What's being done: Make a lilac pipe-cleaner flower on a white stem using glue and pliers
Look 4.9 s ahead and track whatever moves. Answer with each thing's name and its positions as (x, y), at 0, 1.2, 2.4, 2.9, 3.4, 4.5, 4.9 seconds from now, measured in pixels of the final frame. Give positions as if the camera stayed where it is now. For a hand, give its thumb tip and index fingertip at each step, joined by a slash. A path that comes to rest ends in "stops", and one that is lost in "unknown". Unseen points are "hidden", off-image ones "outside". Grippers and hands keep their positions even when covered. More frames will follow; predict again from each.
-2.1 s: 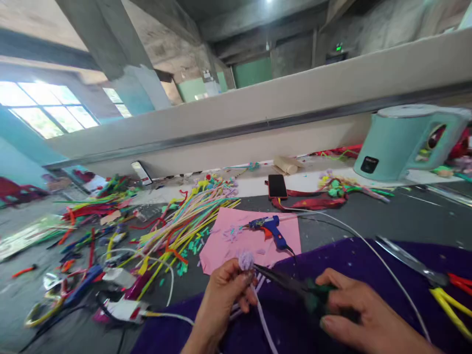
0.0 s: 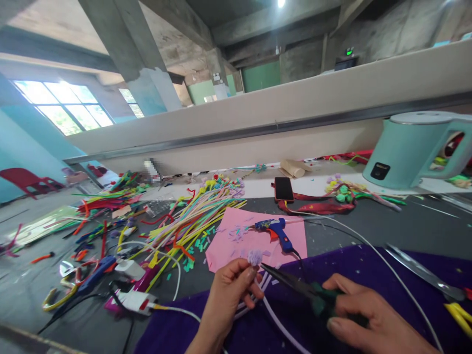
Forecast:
lilac pipe-cleaner flower with stem: (254, 260) (256, 261) (259, 262) (260, 262) (261, 263) (242, 254) (235, 270)
left hand: (258, 267)/(257, 274) (260, 271)/(260, 277) (258, 273)/(261, 280) (258, 272)/(261, 277) (257, 271)/(261, 273) (246, 263)/(249, 264) (240, 283)/(242, 283)

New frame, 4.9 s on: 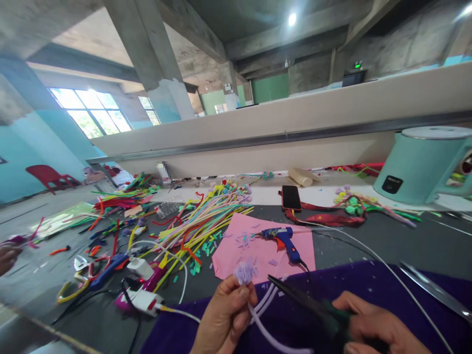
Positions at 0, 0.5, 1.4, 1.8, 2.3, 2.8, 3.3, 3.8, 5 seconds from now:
lilac pipe-cleaner flower with stem: (245, 274) (256, 273) (263, 276) (264, 279) (263, 276) (264, 276) (264, 277) (266, 278) (262, 278)
left hand: (251, 287)/(252, 288) (259, 282)/(257, 289) (258, 285)/(261, 291) (257, 287)/(262, 293) (261, 286)/(261, 292) (266, 286)/(263, 298) (263, 288)/(262, 301) (260, 289)/(263, 297) (262, 288)/(260, 302)

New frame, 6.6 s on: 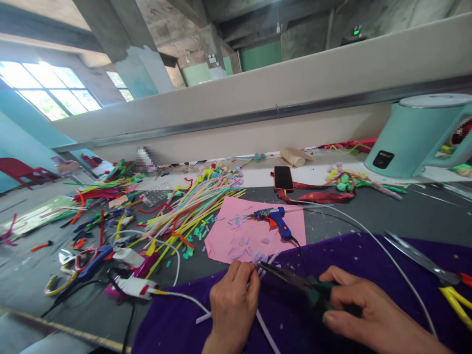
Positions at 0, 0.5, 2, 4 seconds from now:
lilac pipe-cleaner flower with stem: (260, 261) (259, 261) (262, 264) (246, 262)
right hand: (326, 319)/(348, 334) (326, 320)/(348, 334) (329, 316)/(355, 335) (332, 331)/(340, 337)

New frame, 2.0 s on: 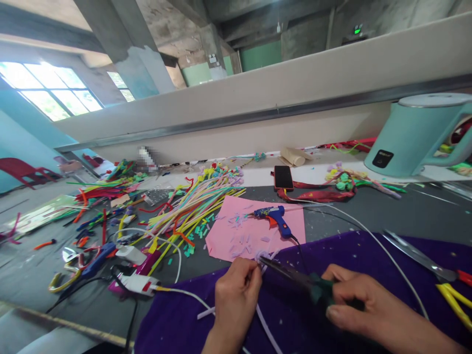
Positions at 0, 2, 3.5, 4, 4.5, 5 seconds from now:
lilac pipe-cleaner flower with stem: (262, 261) (246, 259) (216, 248) (231, 234) (252, 246) (254, 248)
left hand: (256, 269)/(258, 276) (250, 264)/(255, 267) (222, 251)/(231, 249) (236, 247)/(238, 249) (256, 252)/(257, 256) (259, 254)/(260, 256)
right hand: (327, 310)/(352, 328) (330, 325)/(338, 330) unknown

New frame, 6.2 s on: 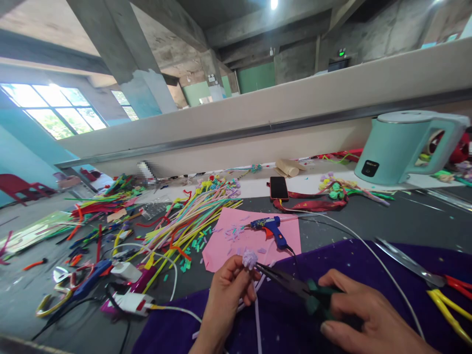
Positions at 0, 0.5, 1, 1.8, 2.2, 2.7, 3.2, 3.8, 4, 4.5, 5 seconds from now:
lilac pipe-cleaner flower with stem: (249, 261) (251, 262) (252, 267) (250, 264) (250, 263) (253, 269) (252, 267) (242, 265) (238, 265) (240, 266) (246, 274)
left hand: (254, 268)/(255, 272) (252, 269)/(254, 273) (249, 272)/(252, 271) (253, 271)/(250, 278) (251, 274)/(248, 280) (249, 274)/(249, 283) (250, 275)/(251, 282) (247, 273)/(249, 273) (244, 274)/(247, 275) (244, 276)/(248, 281) (248, 283)/(250, 286)
right hand: (330, 328)/(344, 343) (329, 324)/(338, 342) (329, 326)/(341, 343) (327, 331)/(347, 346) (327, 328)/(346, 343) (326, 326)/(348, 345) (327, 323)/(348, 340) (331, 328)/(351, 348) (330, 330)/(352, 350) (330, 332)/(347, 350) (331, 334)/(348, 351)

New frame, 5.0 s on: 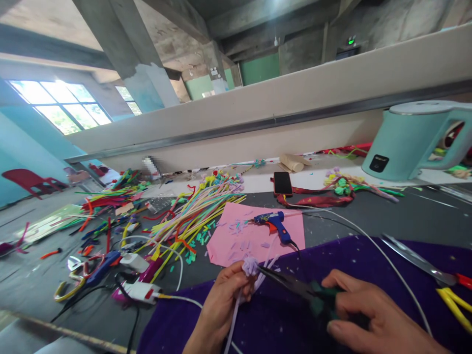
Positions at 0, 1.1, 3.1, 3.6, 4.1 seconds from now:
lilac pipe-cleaner flower with stem: (249, 267) (251, 264) (239, 242) (242, 243) (238, 236)
green-handled needle-nose pliers: (311, 294) (309, 289) outside outside (439, 236)
left hand: (252, 276)/(253, 279) (252, 269)/(254, 275) (247, 255)/(245, 252) (250, 257)/(249, 251) (250, 246)/(248, 243)
right hand: (335, 327)/(352, 344) (335, 323)/(353, 341) outside outside unknown

